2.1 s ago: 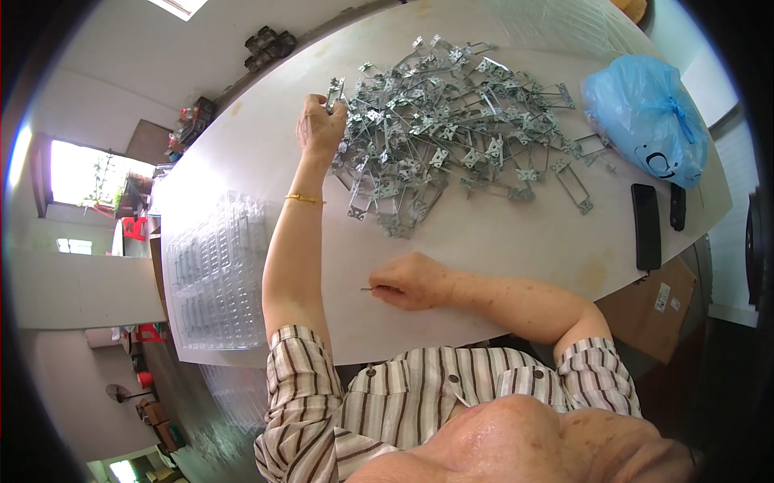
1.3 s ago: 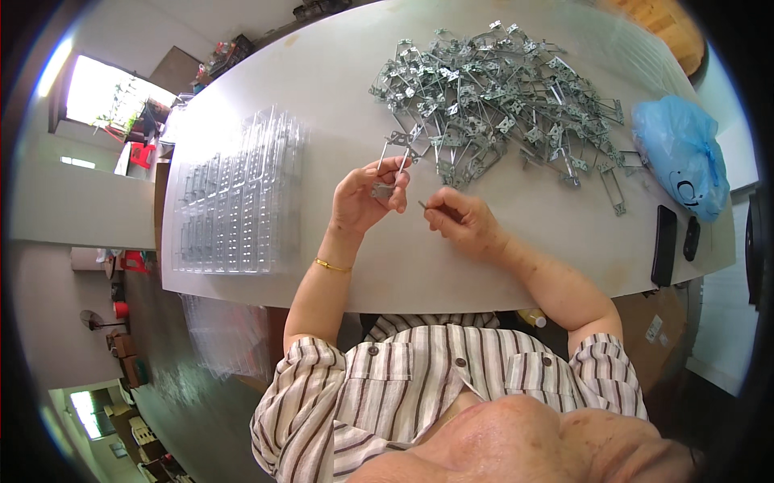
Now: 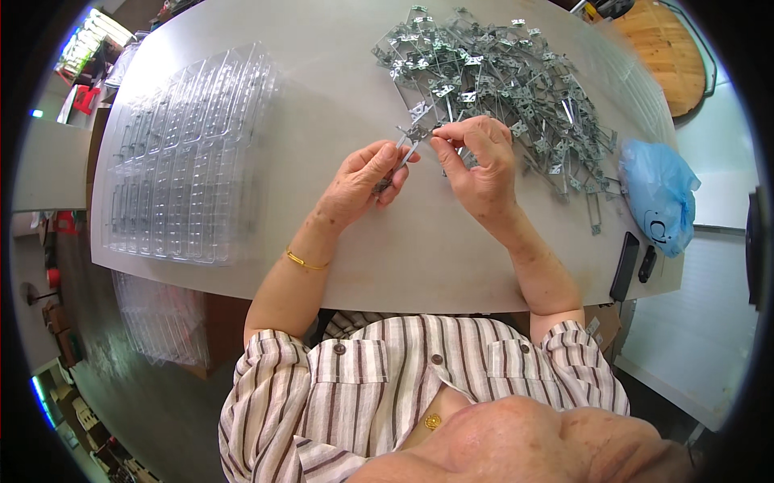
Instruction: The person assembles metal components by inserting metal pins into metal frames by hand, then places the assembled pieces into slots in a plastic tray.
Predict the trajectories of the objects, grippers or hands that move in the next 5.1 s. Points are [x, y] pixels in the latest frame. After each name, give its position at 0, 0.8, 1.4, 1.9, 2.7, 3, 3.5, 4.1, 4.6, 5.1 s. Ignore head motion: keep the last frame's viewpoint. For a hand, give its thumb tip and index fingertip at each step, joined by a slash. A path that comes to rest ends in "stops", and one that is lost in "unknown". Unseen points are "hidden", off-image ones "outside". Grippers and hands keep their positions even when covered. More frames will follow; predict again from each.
rectangular metal frame: [402, 155] [406, 149] [448, 154] [422, 143] [431, 129] [450, 145] [460, 156] [424, 152] [430, 162] [413, 116]
thin metal pin: [432, 133] [449, 124] [461, 118] [460, 120] hidden hidden hidden [457, 126] hidden hidden
left hand: [387, 141]/[416, 157] [405, 159]/[409, 158] [448, 166]/[439, 149] [414, 120]/[434, 140] [420, 128]/[432, 136] [447, 146]/[445, 147] [454, 165]/[449, 161] [419, 126]/[439, 147] [431, 145]/[438, 153] [424, 124]/[425, 99]
right hand: [439, 141]/[442, 139] [429, 144]/[424, 135] [467, 119]/[464, 120] [468, 129]/[464, 123] [462, 130]/[458, 122] [469, 136]/[459, 122] [470, 135]/[467, 141] [470, 130]/[477, 123] [455, 135]/[463, 140] [450, 121]/[441, 124]

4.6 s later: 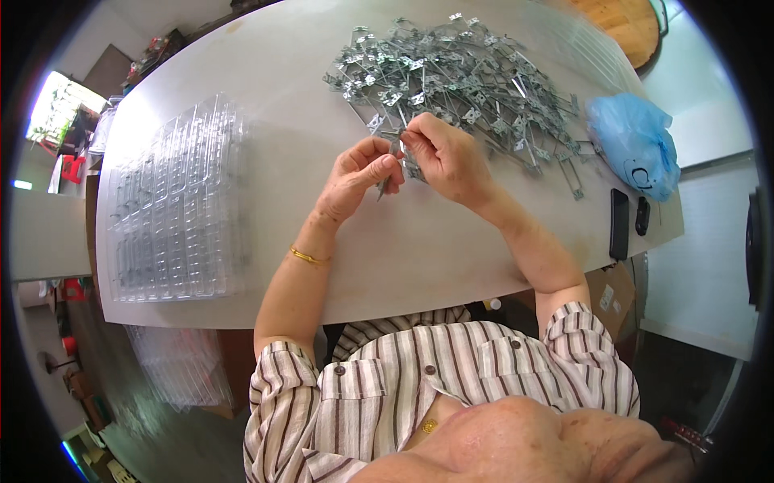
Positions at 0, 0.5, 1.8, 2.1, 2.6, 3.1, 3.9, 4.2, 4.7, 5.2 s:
rectangular metal frame: [392, 165] [368, 128] [376, 149] [383, 147] [399, 160] [394, 156] [385, 148] [388, 144] [409, 164] [411, 171]
left hand: [388, 150]/[399, 156] [377, 133]/[374, 109] [372, 140]/[390, 150] [382, 146]/[398, 156] [394, 160]/[403, 168] [415, 175]/[419, 177] [378, 147]/[389, 159] [385, 154]/[394, 165] [401, 171]/[408, 182] [403, 173]/[405, 186]
right hand: [408, 135]/[417, 138] [403, 124]/[398, 129] [431, 135]/[434, 135] [426, 139]/[430, 137] [420, 138]/[415, 125] [436, 120]/[435, 126] [426, 141]/[427, 146] [426, 138]/[427, 139] [435, 138]/[433, 153] [430, 123]/[432, 134]

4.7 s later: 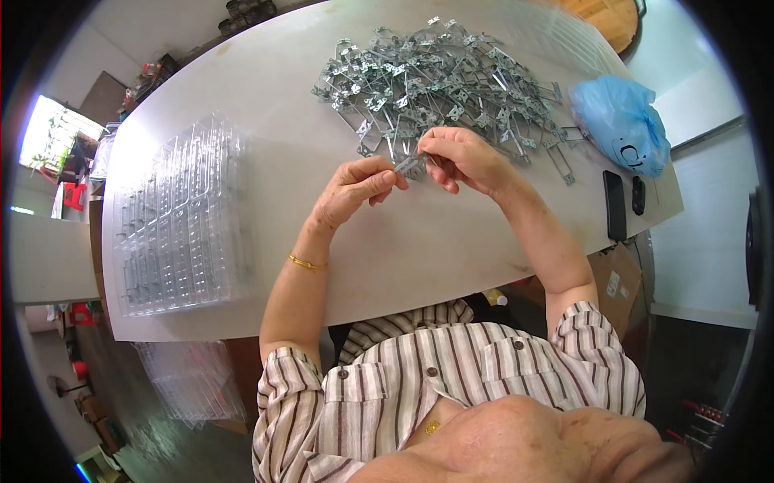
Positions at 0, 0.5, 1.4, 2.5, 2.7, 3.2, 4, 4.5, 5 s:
rectangular metal frame: [400, 167] [403, 173] [400, 160] [409, 175] [408, 171] [404, 158] [402, 179] [401, 203] [383, 181]
thin metal pin: hidden hidden [420, 149] [442, 154] hidden hidden hidden hidden hidden
left hand: [393, 174]/[401, 184] [395, 175]/[399, 188] [392, 171]/[393, 182] [408, 193]/[401, 190] [405, 187]/[396, 178] [393, 169]/[387, 138] [384, 190]/[384, 177] [380, 217]/[383, 208] [357, 206]/[350, 186]
right hand: [423, 139]/[423, 155] [417, 125]/[420, 137] [415, 157]/[406, 148] [442, 132]/[437, 141] [433, 142]/[431, 152] [433, 140]/[434, 143] [428, 149]/[429, 150] [419, 159]/[420, 161] [417, 152]/[419, 152]

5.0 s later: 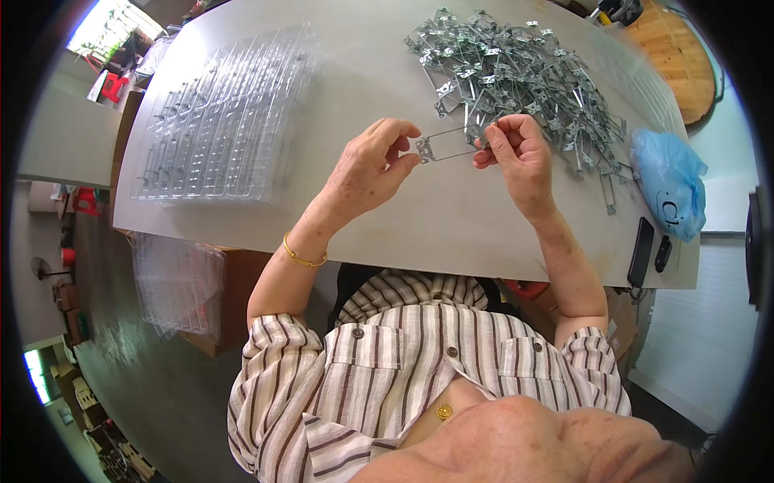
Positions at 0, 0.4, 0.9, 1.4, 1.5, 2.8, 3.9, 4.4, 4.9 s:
rectangular metal frame: [450, 144] [440, 147] [249, 110] [154, 153] [169, 151] [182, 147] hidden hidden hidden
thin metal pin: hidden hidden hidden hidden hidden hidden [530, 206] [500, 202] [490, 201]
left hand: [415, 159]/[416, 137] [413, 163]/[415, 155] [240, 143]/[235, 136] [154, 179]/[151, 178] [165, 175]/[163, 174] [178, 175]/[177, 172] [355, 210]/[347, 169] [353, 209]/[347, 168] [396, 161]/[393, 121]
right hand: [492, 129]/[494, 130] [482, 126]/[481, 127] [451, 176]/[452, 174] [461, 171]/[463, 170] [462, 169]/[463, 168] [461, 171]/[463, 170] [533, 212]/[538, 206] [511, 205]/[508, 198] [500, 205]/[500, 198]

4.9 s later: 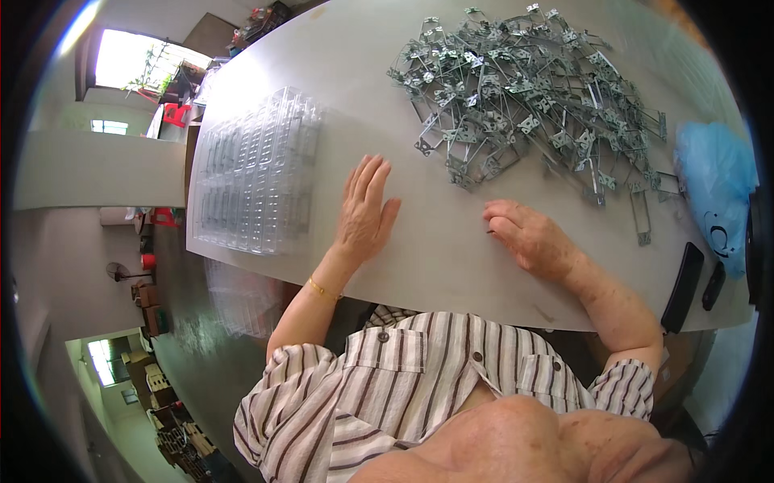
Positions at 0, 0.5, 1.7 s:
left hand: [397, 199]/[388, 163] [476, 129]/[461, 95] [462, 136]/[459, 118]

